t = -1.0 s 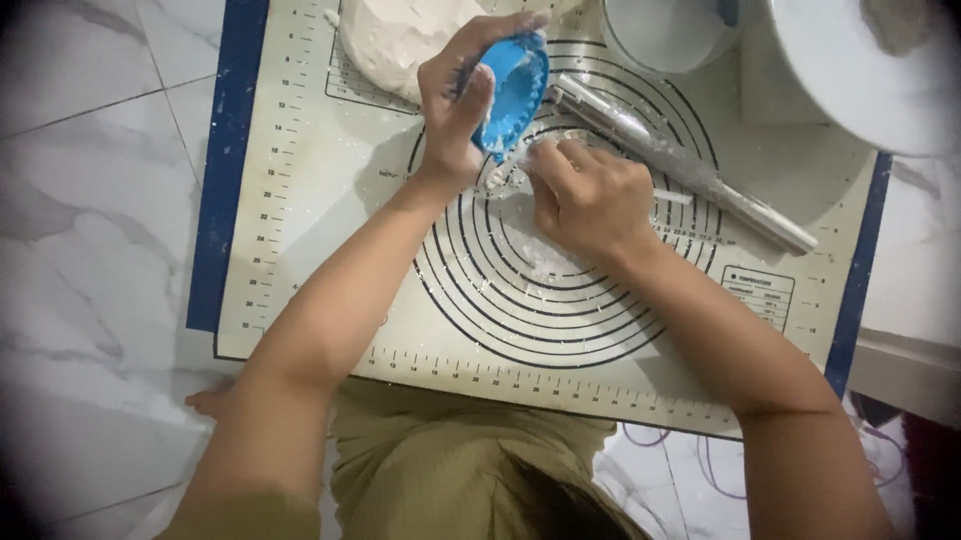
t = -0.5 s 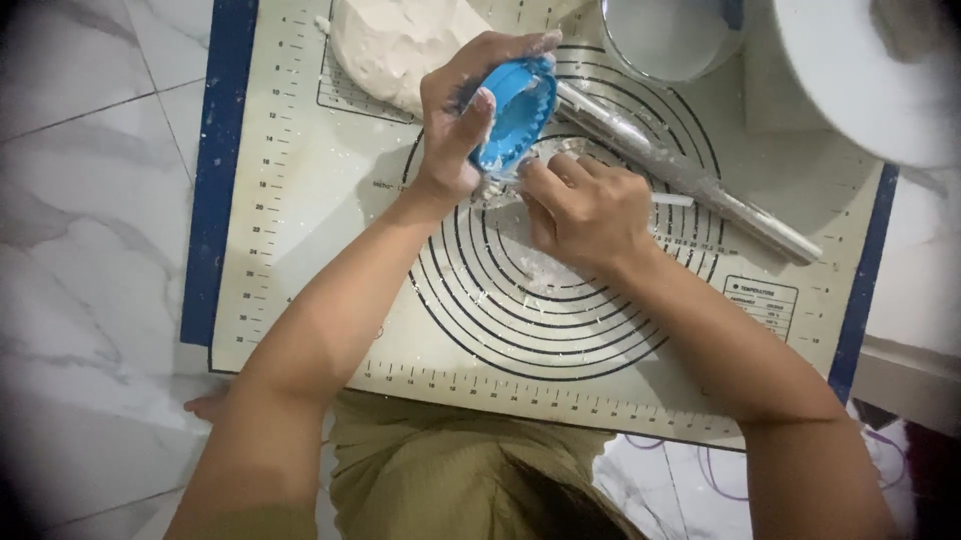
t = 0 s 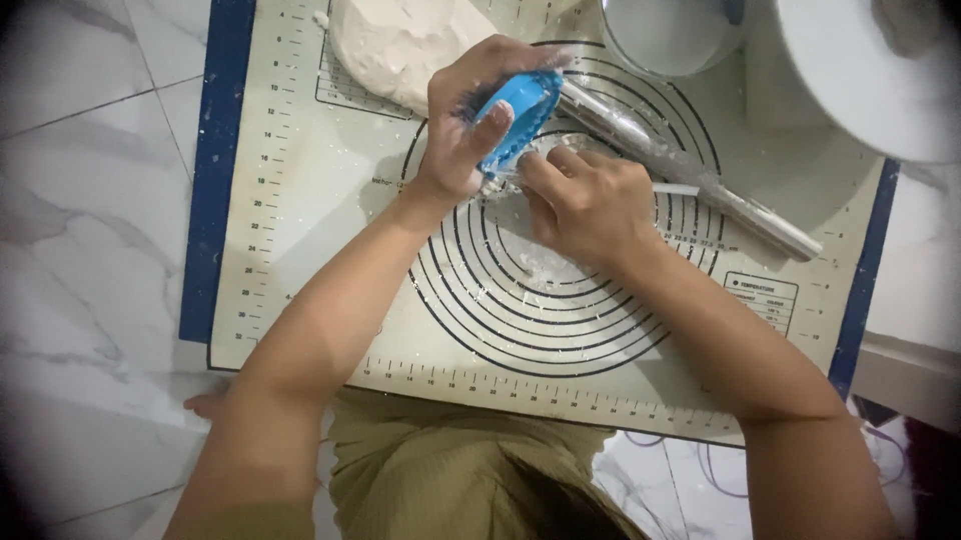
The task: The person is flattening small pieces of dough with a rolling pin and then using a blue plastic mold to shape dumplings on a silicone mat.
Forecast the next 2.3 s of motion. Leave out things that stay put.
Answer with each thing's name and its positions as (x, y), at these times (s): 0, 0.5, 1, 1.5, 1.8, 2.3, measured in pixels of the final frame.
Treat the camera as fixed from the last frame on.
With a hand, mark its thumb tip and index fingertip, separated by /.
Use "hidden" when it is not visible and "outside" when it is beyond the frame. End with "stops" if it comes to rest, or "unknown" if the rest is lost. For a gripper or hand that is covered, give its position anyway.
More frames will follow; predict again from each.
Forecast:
thin white plastic utensil: (662, 189) (666, 197) (663, 189) (660, 205) (512, 170) (671, 195)
left hand: (502, 107)/(558, 61) (480, 88)/(538, 39) (508, 102)/(563, 64) (515, 103)/(564, 66) (507, 95)/(556, 53) (496, 76)/(545, 37)
right hand: (522, 174)/(535, 177) (539, 161)/(545, 177) (546, 186)/(541, 192) (531, 176)/(532, 174) (511, 207)/(541, 215) (487, 198)/(529, 162)

